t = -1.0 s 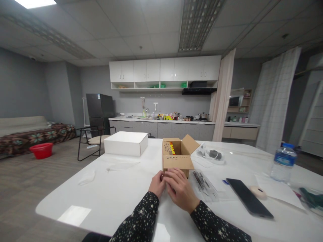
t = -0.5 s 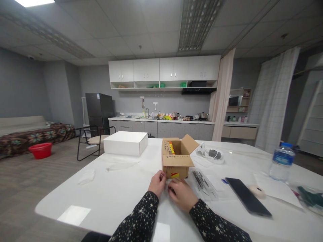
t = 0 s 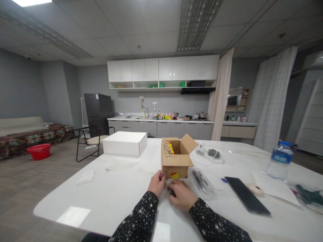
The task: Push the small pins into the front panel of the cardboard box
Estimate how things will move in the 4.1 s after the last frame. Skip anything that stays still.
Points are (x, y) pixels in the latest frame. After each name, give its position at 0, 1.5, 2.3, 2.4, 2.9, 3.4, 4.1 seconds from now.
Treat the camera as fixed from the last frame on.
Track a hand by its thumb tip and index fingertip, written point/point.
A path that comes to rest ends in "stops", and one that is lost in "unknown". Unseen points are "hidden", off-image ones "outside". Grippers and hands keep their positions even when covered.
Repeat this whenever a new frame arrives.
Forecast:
small metal pin: hidden hidden hidden (171, 179) (173, 177) (173, 177) (173, 159)
right hand: (173, 193)/(168, 191) (170, 186)/(169, 188) (171, 181)/(168, 183) (171, 182)/(167, 181) (173, 177)/(170, 179) (172, 177)/(168, 177) (174, 162)/(170, 159)

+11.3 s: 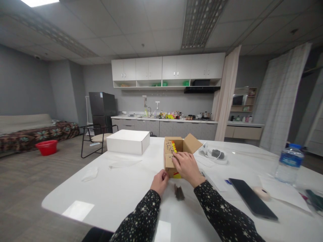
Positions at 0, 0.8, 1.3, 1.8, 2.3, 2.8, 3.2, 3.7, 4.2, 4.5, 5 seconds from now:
right hand: (174, 158)/(173, 155) (182, 163)/(180, 157) (178, 184)/(174, 186) (176, 195)/(174, 191) (176, 204)/(173, 187) (177, 201)/(173, 179) (177, 199)/(172, 183) (177, 198)/(172, 186) (179, 198)/(171, 187) (180, 197)/(172, 189) (176, 196)/(173, 192)

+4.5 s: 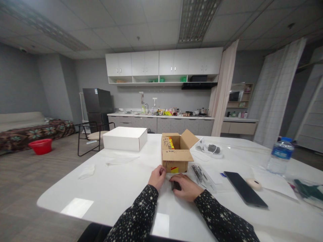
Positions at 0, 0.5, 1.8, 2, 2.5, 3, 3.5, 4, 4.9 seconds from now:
small metal pin: hidden hidden (171, 173) (172, 173) (173, 174) (173, 175) (172, 176) (171, 173) (174, 150)
right hand: (176, 191)/(169, 184) (173, 190)/(170, 187) (171, 174)/(171, 177) (172, 174)/(171, 176) (172, 175)/(171, 176) (172, 176)/(170, 176) (172, 178)/(169, 177) (171, 176)/(168, 174) (177, 150)/(177, 151)

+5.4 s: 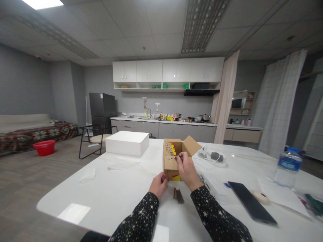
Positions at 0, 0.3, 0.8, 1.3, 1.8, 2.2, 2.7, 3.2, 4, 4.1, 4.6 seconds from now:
right hand: (178, 157)/(178, 158) (178, 157)/(177, 158) (177, 155)/(176, 156) (177, 156)/(173, 152) (177, 157)/(175, 154) (176, 158)/(175, 159) (177, 163)/(175, 163) (179, 180)/(175, 182) (175, 191)/(174, 190) (175, 191)/(174, 191) (174, 195)/(174, 193)

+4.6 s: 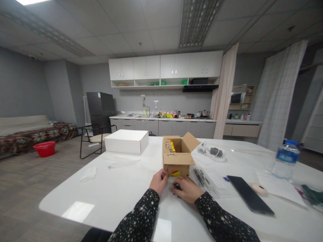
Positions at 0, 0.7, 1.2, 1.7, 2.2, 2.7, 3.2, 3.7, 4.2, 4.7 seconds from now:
small metal pin: hidden hidden hidden hidden hidden (168, 180) (173, 177) (181, 168) (185, 165) (181, 164)
right hand: (174, 191)/(174, 189) (174, 194)/(173, 191) (174, 193)/(172, 190) (173, 181)/(173, 186) (174, 181)/(173, 185) (170, 183)/(166, 183) (174, 179)/(170, 176) (181, 170)/(178, 168) (183, 167)/(181, 164) (180, 165)/(178, 163)

